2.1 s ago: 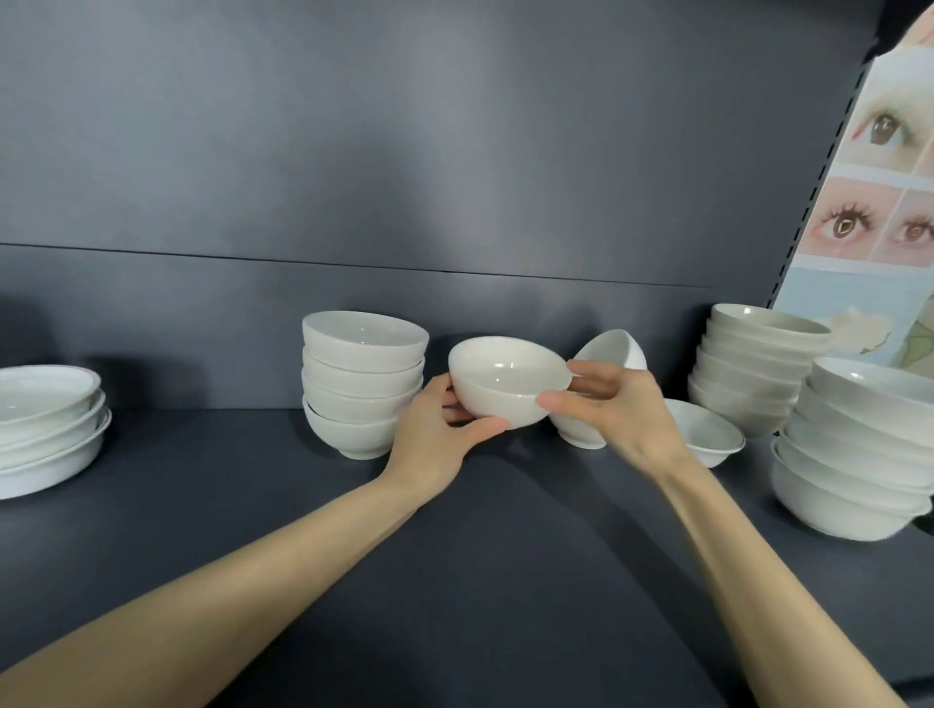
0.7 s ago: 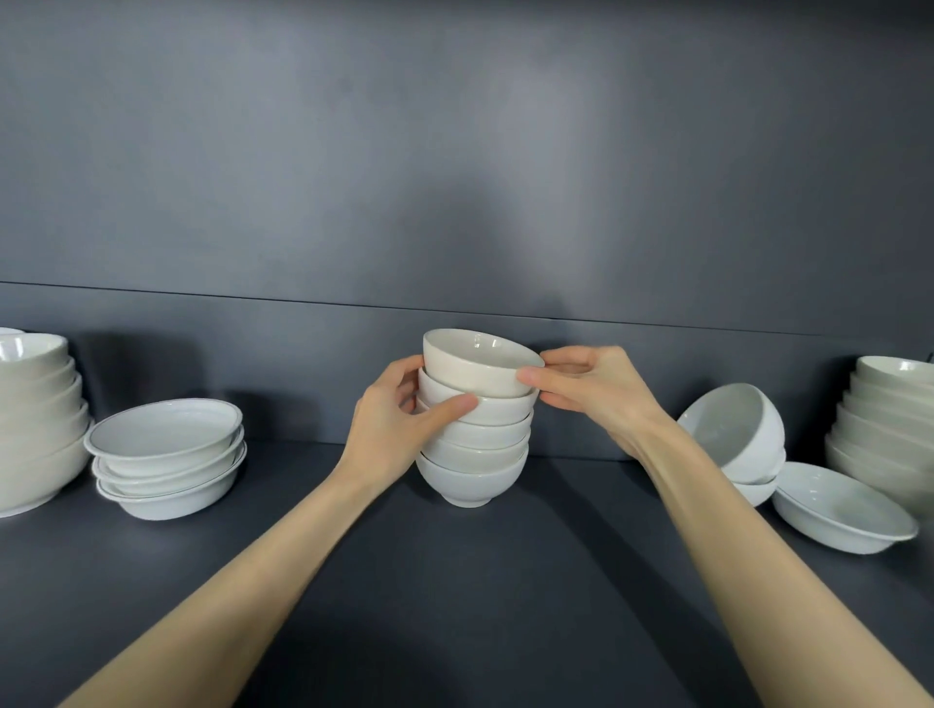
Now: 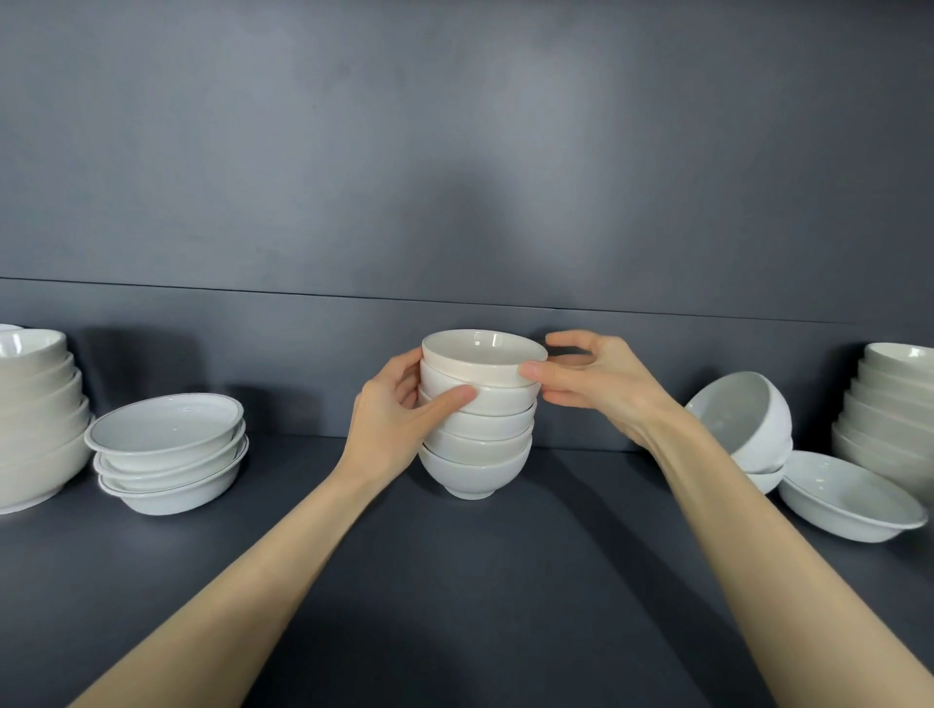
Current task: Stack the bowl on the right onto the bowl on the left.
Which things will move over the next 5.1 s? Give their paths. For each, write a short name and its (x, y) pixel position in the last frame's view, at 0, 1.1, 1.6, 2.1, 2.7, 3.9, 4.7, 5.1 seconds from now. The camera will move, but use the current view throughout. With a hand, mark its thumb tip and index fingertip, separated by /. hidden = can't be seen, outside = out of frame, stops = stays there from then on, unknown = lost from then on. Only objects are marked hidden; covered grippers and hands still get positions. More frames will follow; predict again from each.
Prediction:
cream ceramic bowl: (483, 359) (480, 358) (481, 357) (485, 339) (443, 332) (70, 454) (55, 323) (68, 342)
left hand: (470, 392)/(439, 347) (465, 401)/(437, 354) (457, 381)/(444, 346) (454, 351)/(443, 317) (379, 385)/(348, 308) outside outside outside
right hand: (520, 369)/(539, 339) (515, 380)/(526, 338) (516, 378)/(526, 343) (517, 359)/(517, 323) (461, 354)/(470, 311) outside outside outside

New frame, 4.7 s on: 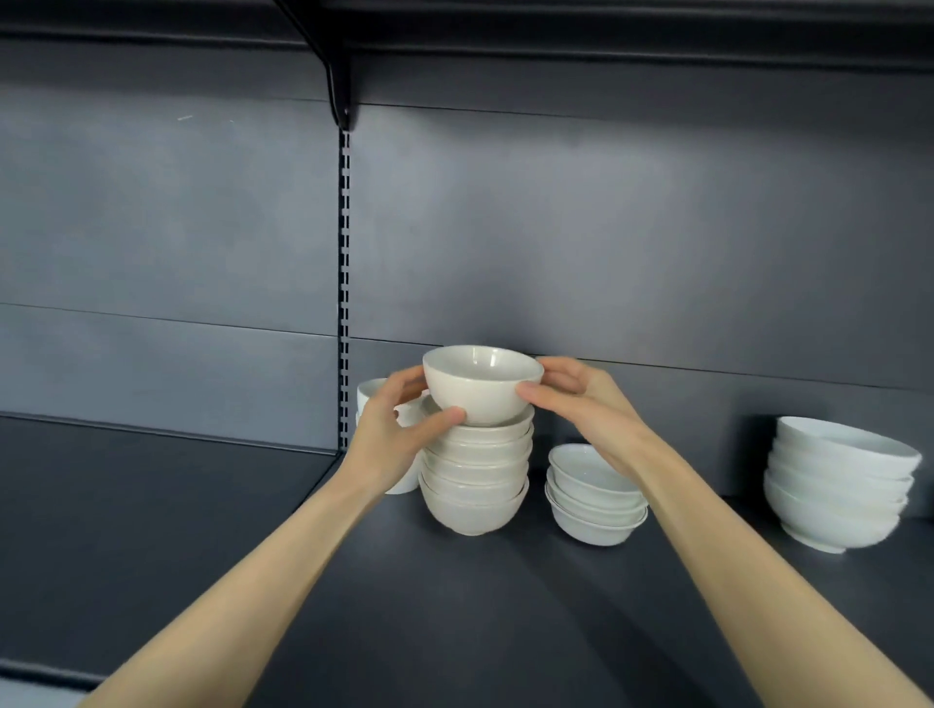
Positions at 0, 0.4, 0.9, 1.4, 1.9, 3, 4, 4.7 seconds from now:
cream ceramic bowl: (482, 382) (479, 397) (484, 402) (449, 388) stops
left hand: (461, 410)/(442, 368) (451, 418)/(444, 398) (450, 421)/(444, 396) (539, 436)/(531, 395) outside outside outside outside
right hand: (519, 387)/(520, 365) (509, 410)/(510, 385) (505, 414)/(522, 386) (659, 426)/(679, 389) outside outside outside outside

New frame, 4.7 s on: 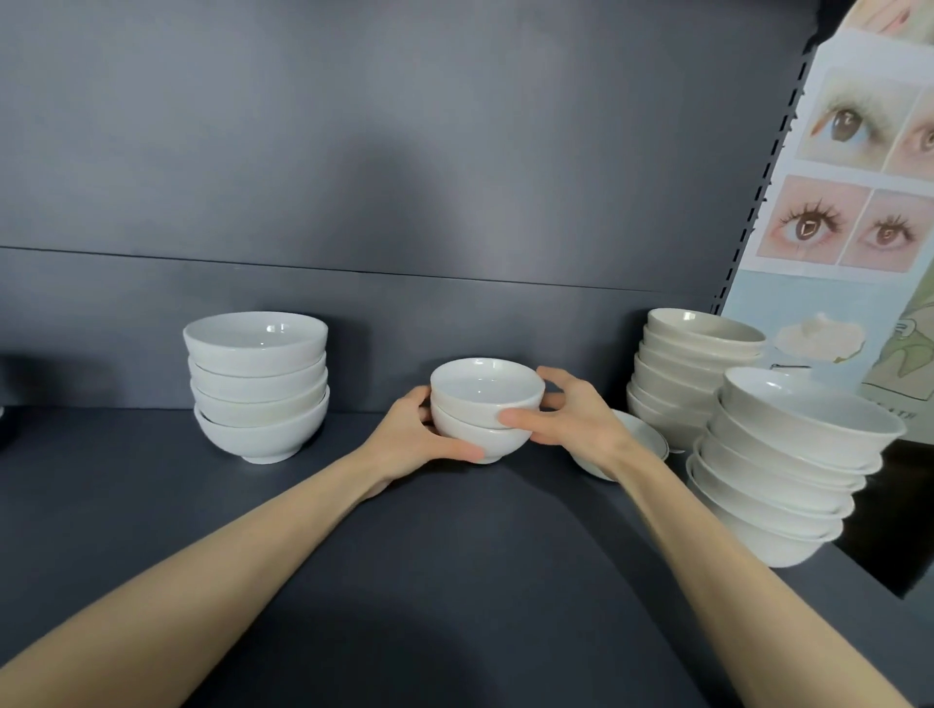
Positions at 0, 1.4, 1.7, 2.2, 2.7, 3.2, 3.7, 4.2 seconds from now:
white ceramic bowl: (486, 390) (289, 282) (289, 294) (285, 294) (282, 294) (281, 294) (280, 292) (272, 288)
white ceramic bowl: (485, 438) (288, 329) (290, 338) (290, 340) (293, 339) (293, 336) (296, 328) (262, 314)
left hand: (484, 456)/(461, 393) (226, 339)/(211, 281) (221, 357)/(211, 293) (228, 362)/(205, 298) (225, 362)/(211, 304) (224, 358)/(210, 301) (203, 363)/(191, 332) (270, 379)/(284, 332)
right hand: (497, 416)/(518, 379) (242, 292)/(297, 260) (239, 306)/(302, 274) (234, 306)/(268, 284) (233, 309)/(269, 295) (246, 325)/(281, 283) (242, 325)/(304, 263) (385, 373)/(424, 324)

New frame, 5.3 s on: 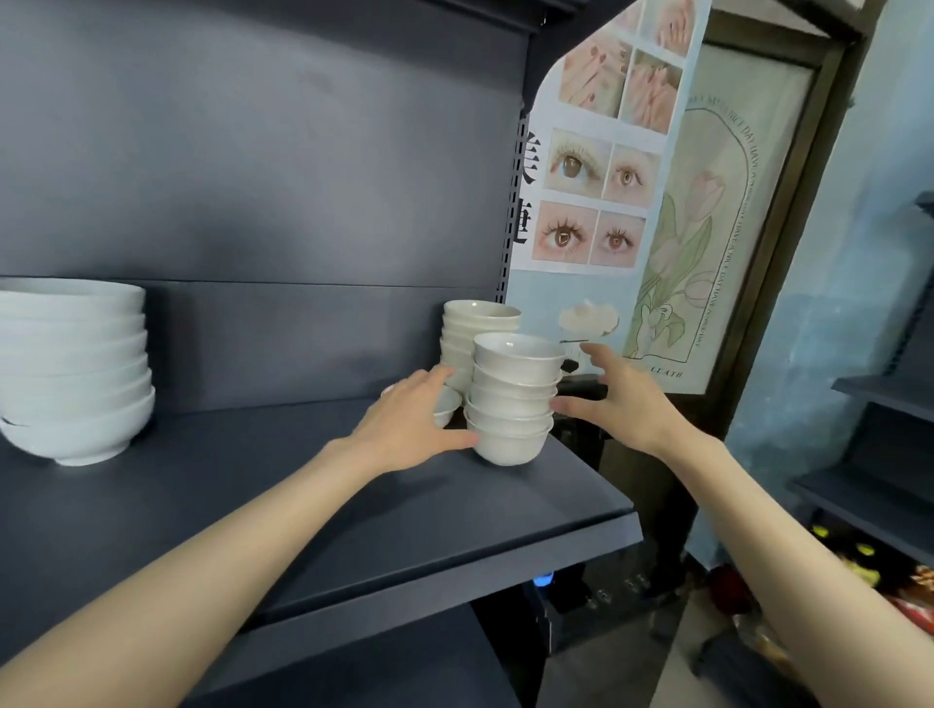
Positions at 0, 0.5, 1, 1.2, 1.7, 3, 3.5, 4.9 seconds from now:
stack of five flared white bowls: (512, 397) (512, 397) (505, 399) (481, 410) (321, 403) (278, 375) stops
small shallow white dish: (445, 406) (445, 406) (445, 406) (445, 406) (445, 406) (445, 406) (422, 403) outside
left hand: (484, 436)/(455, 365) (521, 448)/(485, 381) (518, 448)/(495, 394) (504, 458)/(464, 395) (342, 451)/(305, 389) (329, 447)/(306, 436) (421, 435)/(391, 405) outside
right hand: (548, 400)/(578, 340) (516, 391)/(538, 353) (521, 390)/(520, 365) (492, 402)/(492, 373) (329, 389)/(338, 364) (384, 371)/(390, 353) (438, 411)/(445, 409) outside

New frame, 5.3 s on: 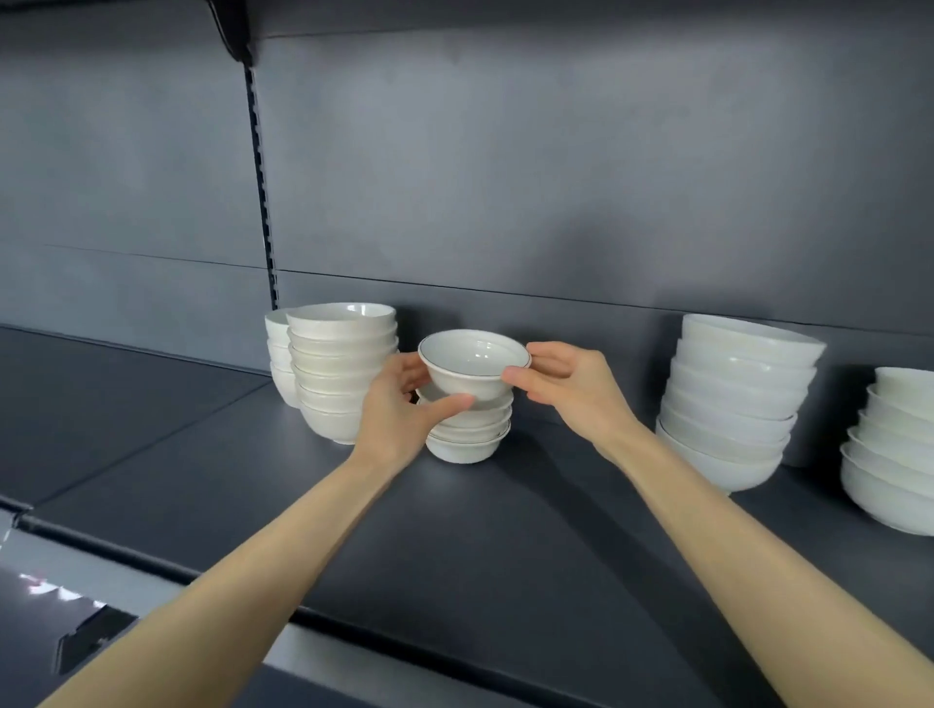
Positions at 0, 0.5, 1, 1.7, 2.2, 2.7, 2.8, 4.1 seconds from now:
small shallow white dish: (473, 363) (465, 374) (463, 383) stops
left hand: (470, 400)/(433, 356) (459, 411)/(436, 372) (450, 412)/(436, 370) (444, 430)/(442, 398) (630, 374)/(629, 292) (742, 431)/(712, 347) (740, 420)/(705, 338) (755, 394)/(707, 346)
right hand: (503, 369)/(518, 350) (491, 377)/(506, 354) (488, 393)/(511, 373) (529, 418)/(556, 385) (768, 408)/(793, 336) (885, 452)/(885, 371) (870, 452)/(866, 373) (724, 469)/(742, 406)

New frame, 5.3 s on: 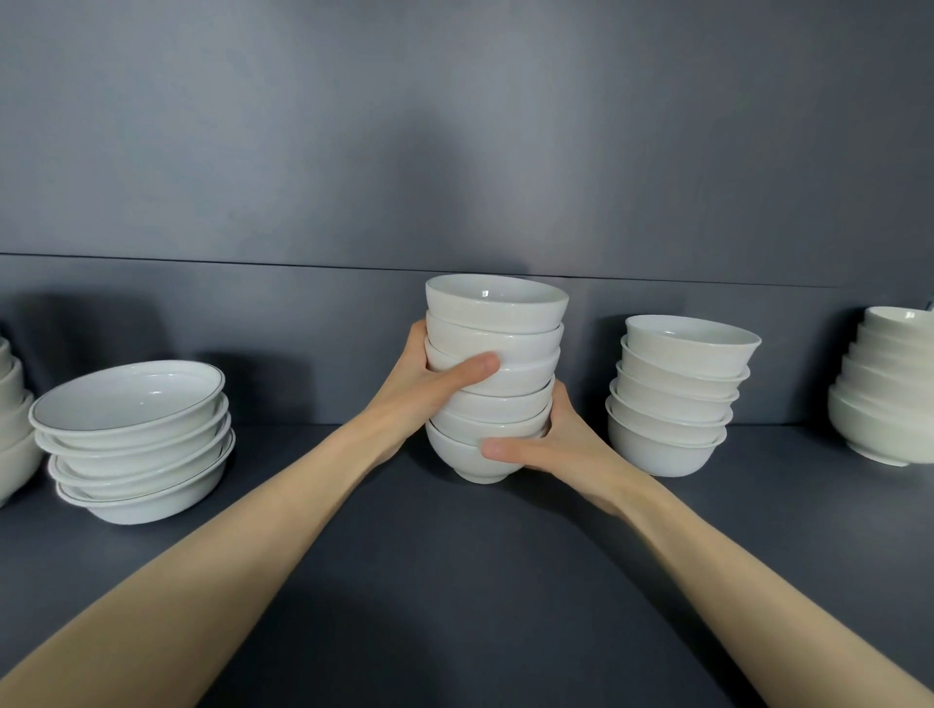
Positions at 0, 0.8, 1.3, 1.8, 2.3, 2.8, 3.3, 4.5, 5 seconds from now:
white ceramic bowl: (496, 302) (493, 298) (479, 246) (195, 391) hidden hidden hidden hidden outside
white ceramic bowl: (495, 343) (491, 337) (479, 305) (218, 569) hidden hidden hidden hidden outside
stack of four white bowls: (489, 416) (487, 415) (476, 419) outside hidden hidden hidden hidden outside
left hand: (500, 361)/(463, 313) (494, 356)/(463, 313) (497, 343)/(437, 275) unknown
right hand: (481, 456)/(511, 365) (484, 455)/(501, 373) (477, 485)/(490, 362) outside/(324, 597) unknown

